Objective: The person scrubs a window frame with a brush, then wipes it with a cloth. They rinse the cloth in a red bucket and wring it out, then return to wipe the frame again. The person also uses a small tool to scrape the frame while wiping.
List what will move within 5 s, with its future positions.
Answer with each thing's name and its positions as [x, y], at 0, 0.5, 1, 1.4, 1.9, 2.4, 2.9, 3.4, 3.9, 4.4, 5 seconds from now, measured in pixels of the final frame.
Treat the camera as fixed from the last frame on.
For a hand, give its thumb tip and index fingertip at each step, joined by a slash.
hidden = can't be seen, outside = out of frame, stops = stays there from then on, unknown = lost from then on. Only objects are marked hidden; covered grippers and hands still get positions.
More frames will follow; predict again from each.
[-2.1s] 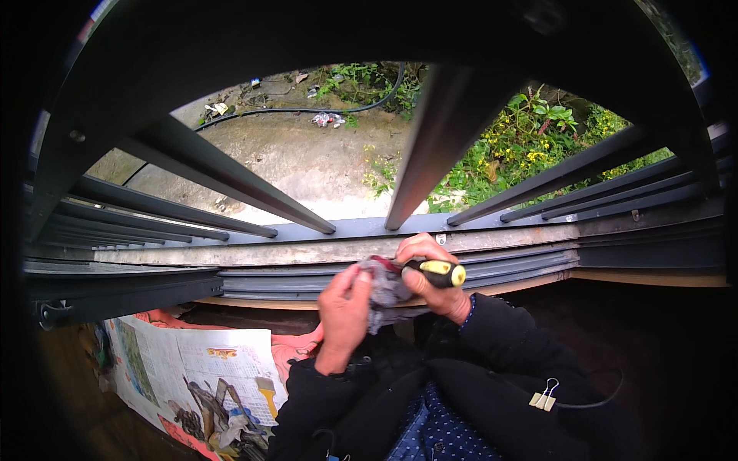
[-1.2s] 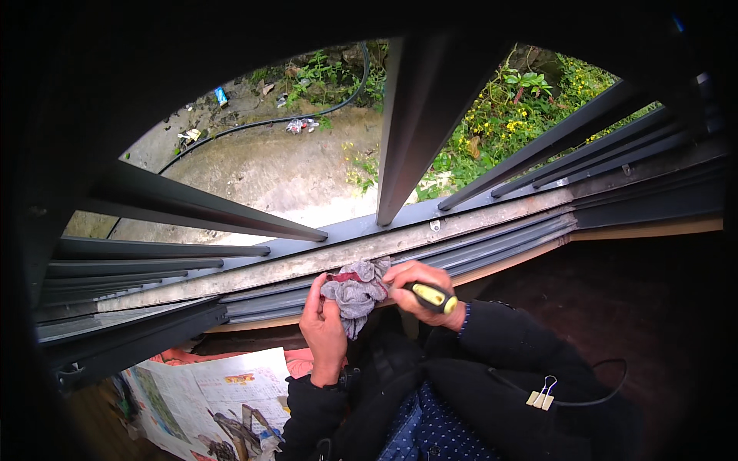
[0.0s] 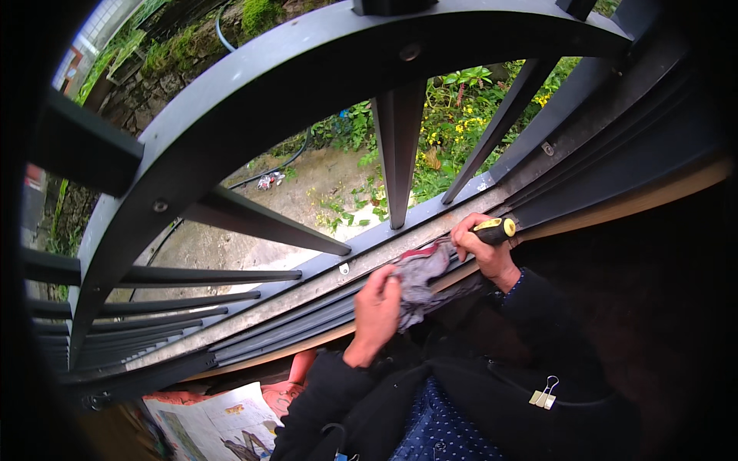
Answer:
black and yellow screwdriver: [485, 232] [475, 260] [464, 268] [454, 266] [352, 327] [398, 308] [390, 283] [436, 259] [452, 241] [449, 239] [459, 230]
gray cloth with red stripe: [420, 277] [399, 276] [412, 271] [402, 277] [393, 269] [457, 241] [500, 225] [540, 208] [550, 235] [550, 235] [543, 251]
left hand: [395, 280]/[398, 270] [361, 288]/[364, 278] [400, 315]/[377, 276] [387, 313]/[370, 285] [354, 304]/[344, 298] [394, 294]/[387, 281] [393, 288]/[394, 275] [428, 270]/[431, 247] [444, 252]/[445, 233] [448, 251]/[442, 228] [457, 240]/[449, 231]
right hand: [458, 235]/[459, 238] [447, 259]/[448, 264] [437, 266]/[437, 270] [424, 264]/[425, 268] [350, 320]/[357, 307] [390, 303]/[402, 291] [395, 277]/[405, 266] [432, 253]/[447, 244] [445, 254]/[469, 232] [404, 291]/[435, 275] [462, 271]/[461, 263]

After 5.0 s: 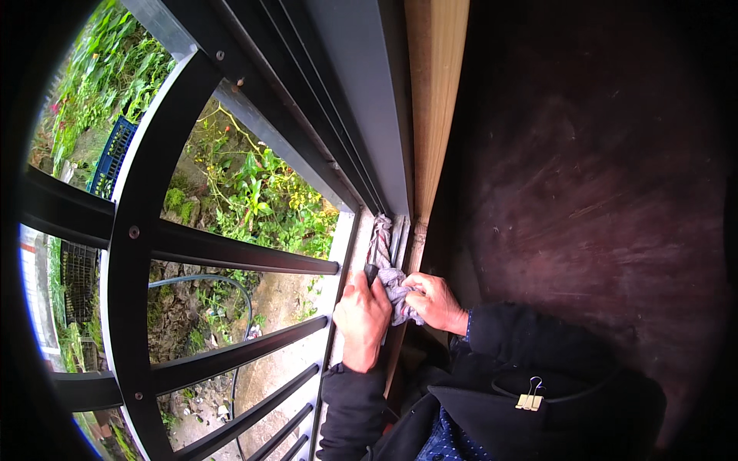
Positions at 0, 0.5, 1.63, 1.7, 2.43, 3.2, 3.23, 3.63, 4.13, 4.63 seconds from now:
black and yellow screwdriver: [370, 272] [371, 264] [388, 287] [398, 292] [400, 305] [368, 293] [368, 290] [376, 259] stops
gray cloth with red stripe: [392, 281] [389, 249] [393, 268] [401, 285] [485, 262] [365, 310] [367, 310] [374, 296] [368, 293] [370, 301]
left hand: [376, 281]/[365, 280] [376, 273]/[365, 273] [389, 296]/[369, 279] [404, 305]/[386, 287] [404, 315]/[392, 303] [374, 302]/[360, 295] [375, 299]/[361, 293] [373, 263]/[371, 268] [373, 260]/[385, 276] [374, 259]/[384, 275]
right hand: [406, 294]/[402, 287] [387, 250]/[397, 213] [388, 235]/[389, 238] [412, 241]/[413, 243] [494, 228]/[490, 231] [428, 279]/[424, 279] [426, 282]/[423, 282] [426, 285]/[424, 284] [423, 286]/[418, 285] [422, 285]/[417, 284]

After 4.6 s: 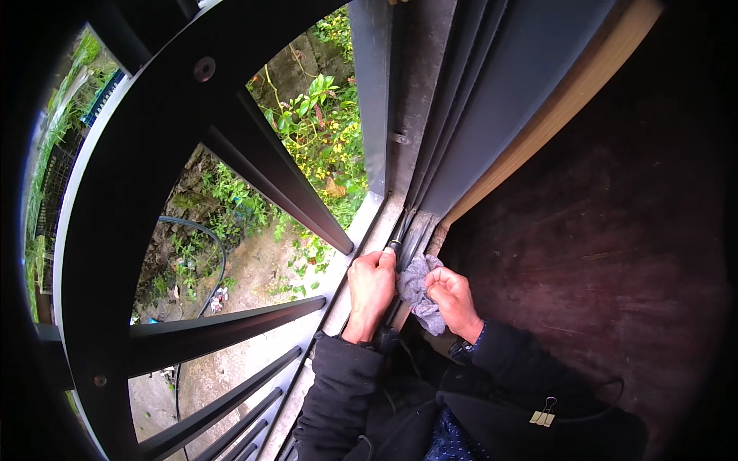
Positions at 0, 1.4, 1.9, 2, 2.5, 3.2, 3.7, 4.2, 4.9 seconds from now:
black and yellow screwdriver: [392, 247] [426, 276] [409, 309] [397, 312] [379, 267] [389, 248] [385, 256] [431, 274] [379, 264]
gray cloth with red stripe: [420, 290] [428, 308] [430, 297] [433, 291] [425, 301] [424, 299] [424, 297] [430, 303] [418, 301]
left hand: [387, 249]/[392, 269] [425, 286]/[415, 272] [405, 320]/[399, 306] [394, 319]/[389, 306] [374, 269]/[367, 281] [383, 250]/[379, 265] [381, 262]/[378, 268] [433, 289]/[423, 277] [373, 264]/[365, 268]
right hand: [427, 288]/[424, 286] [422, 305]/[420, 305] [452, 282]/[448, 279] [456, 279]/[452, 275] [439, 294]/[436, 292] [439, 293]/[436, 290] [438, 294]/[434, 292] [429, 303]/[424, 303] [424, 307]/[422, 304]

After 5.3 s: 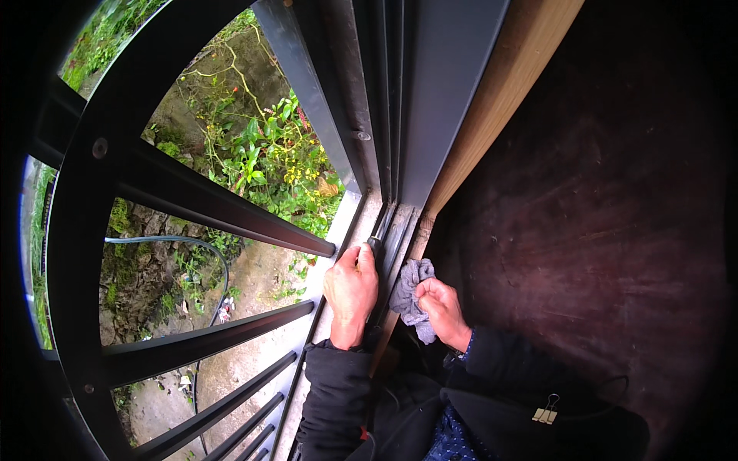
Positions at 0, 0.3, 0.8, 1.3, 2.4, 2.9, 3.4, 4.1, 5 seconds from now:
black and yellow screwdriver: [374, 243] [370, 245] [370, 257] [373, 274] [369, 251] [384, 274] [372, 247] [368, 255] [371, 248]
left hand: [364, 246]/[360, 249] [359, 247]/[361, 254] [357, 261]/[363, 270] [364, 278]/[358, 278] [356, 252]/[361, 261] [379, 279]/[373, 277] [363, 249]/[359, 257] [355, 260]/[356, 263] [362, 250]/[359, 259]

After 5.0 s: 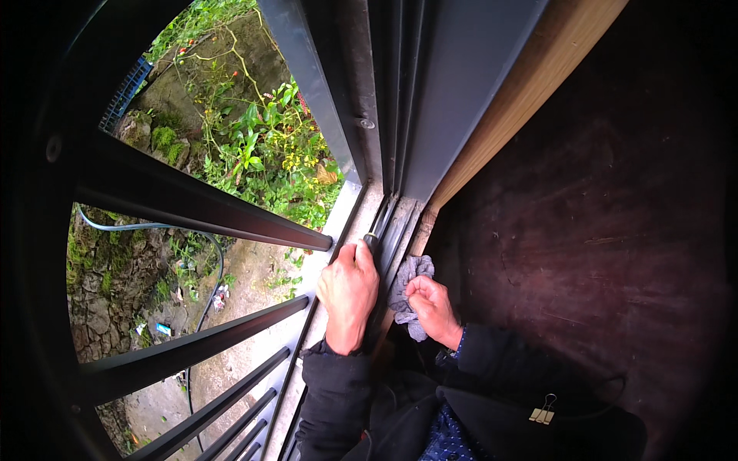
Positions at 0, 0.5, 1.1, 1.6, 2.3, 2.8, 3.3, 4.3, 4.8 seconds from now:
black and yellow screwdriver: [370, 242] [367, 242] [378, 269] [367, 241] [367, 244] [379, 266] [359, 261] [343, 279] [322, 308]
gray cloth with red stripe: [406, 294] [405, 294] [407, 293] [406, 294] [407, 293] [408, 292] [408, 293] [415, 309] [359, 258]
left hand: [360, 244]/[356, 252] [353, 244]/[356, 254] [373, 277]/[365, 274] [358, 239]/[355, 252] [354, 242]/[355, 255] [368, 265]/[370, 272] [352, 261]/[348, 263] [348, 287]/[335, 282] [345, 351]/[320, 335]
right hand: [409, 297]/[407, 297] [409, 296]/[407, 296] [409, 295]/[407, 296] [410, 295]/[407, 297] [409, 295]/[408, 296] [408, 295]/[406, 295] [408, 294]/[407, 295] [440, 296]/[438, 292] [347, 286]/[335, 256]

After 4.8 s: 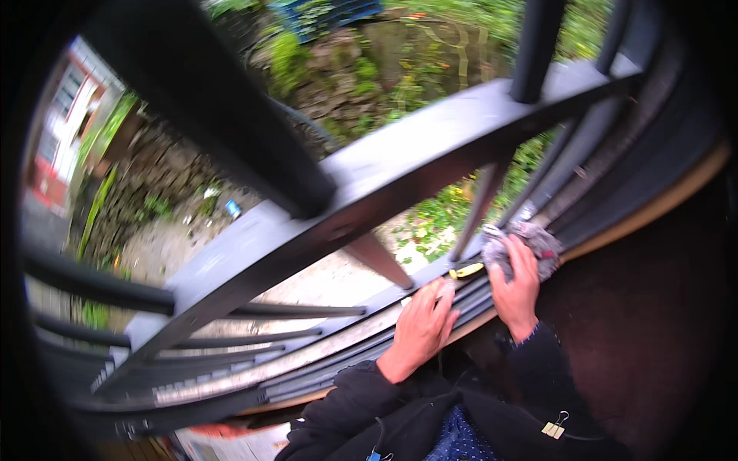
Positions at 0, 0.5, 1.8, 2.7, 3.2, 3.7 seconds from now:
gray cloth with red stripe: [521, 250] [508, 274] hidden hidden hidden hidden
left hand: [454, 314]/[451, 288] [408, 418]/[422, 394] [459, 457]/[463, 450] [468, 443]/[470, 437] [470, 456]/[469, 452] [470, 456]/[469, 453]
right hand: [499, 264]/[508, 239] [396, 347]/[395, 346] [424, 422]/[433, 402] [410, 446]/[414, 436] outside outside

